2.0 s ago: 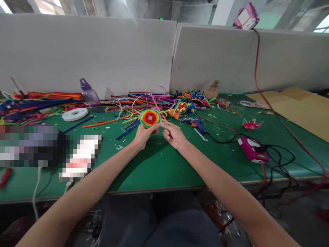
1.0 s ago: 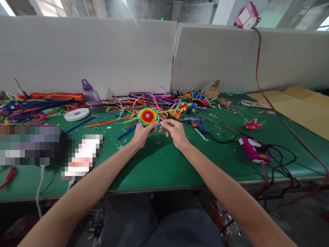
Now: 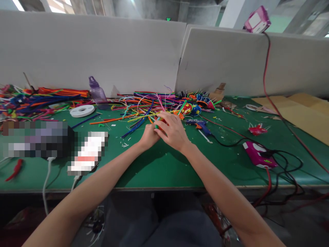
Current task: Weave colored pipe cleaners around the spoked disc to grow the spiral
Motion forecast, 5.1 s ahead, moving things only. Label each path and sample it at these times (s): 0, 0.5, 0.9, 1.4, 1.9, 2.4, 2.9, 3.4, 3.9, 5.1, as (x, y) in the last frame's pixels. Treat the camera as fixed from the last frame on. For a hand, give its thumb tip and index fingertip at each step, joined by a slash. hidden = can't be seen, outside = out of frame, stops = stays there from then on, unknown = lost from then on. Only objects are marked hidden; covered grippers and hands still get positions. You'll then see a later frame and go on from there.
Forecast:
left hand: (161, 131)/(163, 132) (163, 132)/(159, 132) (162, 132)/(155, 133) (165, 134)/(159, 135) (164, 133)/(160, 132) (165, 135)/(161, 134) (167, 139)/(162, 139) (168, 139)/(164, 139) (166, 135)/(163, 134) (170, 134)/(165, 136)
right hand: (157, 129)/(153, 125) (161, 123)/(157, 126) (159, 123)/(152, 125) (164, 121)/(157, 126) (161, 121)/(156, 126) (160, 103)/(156, 105) (165, 123)/(163, 123) (166, 118)/(165, 121) (171, 114)/(168, 118) (174, 115)/(172, 117)

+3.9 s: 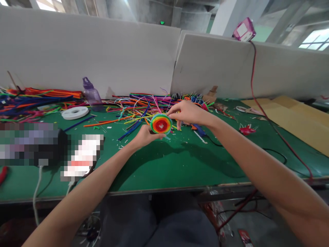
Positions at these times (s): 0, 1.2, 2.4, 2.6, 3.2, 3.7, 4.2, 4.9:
rainbow pipe cleaner spiral disc: (161, 124) (165, 124) (165, 122) (163, 121) (162, 125) (165, 128) (161, 128) (155, 115)
right hand: (171, 116)/(168, 120) (173, 117)/(171, 119) (175, 119)/(175, 125) (182, 114)/(180, 115) (164, 116)/(158, 119) (162, 125)/(163, 128) (159, 124)/(154, 129) (171, 125)/(170, 124)

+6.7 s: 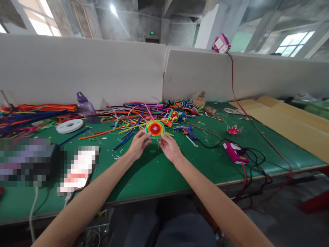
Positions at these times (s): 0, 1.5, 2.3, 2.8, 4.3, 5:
rainbow pipe cleaner spiral disc: (155, 129) (150, 132) (149, 130) (149, 132) (151, 133) (154, 135)
left hand: (151, 133)/(147, 135) (158, 140)/(155, 137) (158, 139)/(155, 137) (157, 139)/(155, 138) (159, 144)/(157, 140) (162, 145)/(159, 144)
right hand: (160, 134)/(163, 134) (158, 137)/(158, 139) (160, 138)/(161, 140) (158, 139)/(158, 141) (158, 138)/(158, 139) (162, 141)/(164, 141)

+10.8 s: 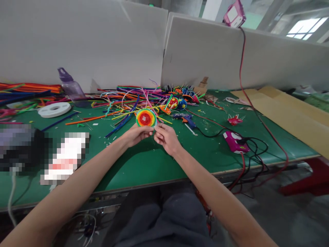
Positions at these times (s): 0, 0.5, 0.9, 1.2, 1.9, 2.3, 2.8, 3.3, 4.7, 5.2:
rainbow pipe cleaner spiral disc: (146, 119) (156, 116) (157, 118) (157, 118) (159, 120) (158, 119) (159, 120) (159, 121) (159, 119) (153, 112)
left hand: (155, 129)/(152, 127) (153, 125)/(154, 124) (152, 127)/(154, 127) (152, 125)/(153, 126) (153, 126)/(153, 128) (152, 126)/(152, 128) (153, 126)/(153, 128) (153, 126)/(153, 128) (152, 122)/(151, 127) (152, 119)/(150, 121)
right hand: (154, 126)/(158, 129) (157, 123)/(162, 130) (154, 125)/(159, 130) (154, 126)/(160, 130) (156, 127)/(162, 131) (155, 127)/(158, 130) (157, 129)/(159, 131) (158, 129)/(161, 130) (159, 126)/(162, 128) (154, 125)/(157, 122)

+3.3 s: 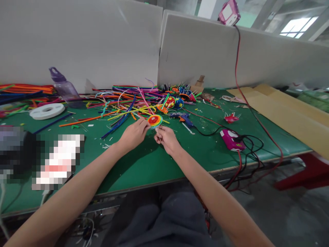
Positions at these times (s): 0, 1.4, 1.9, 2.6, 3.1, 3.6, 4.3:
rainbow pipe cleaner spiral disc: (155, 121) (155, 119) (148, 113) (148, 110) (149, 111) (149, 113) (144, 108)
left hand: (149, 127)/(149, 129) (148, 122)/(147, 127) (147, 119)/(146, 121) (148, 118)/(148, 120) (151, 120)/(150, 121) (155, 121)/(153, 122) (152, 120)/(149, 121)
right hand: (155, 129)/(158, 131) (155, 127)/(158, 128) (150, 125)/(153, 123) (151, 122)/(153, 121) (153, 121)/(154, 123) (155, 123)/(157, 126) (159, 120)/(158, 124)

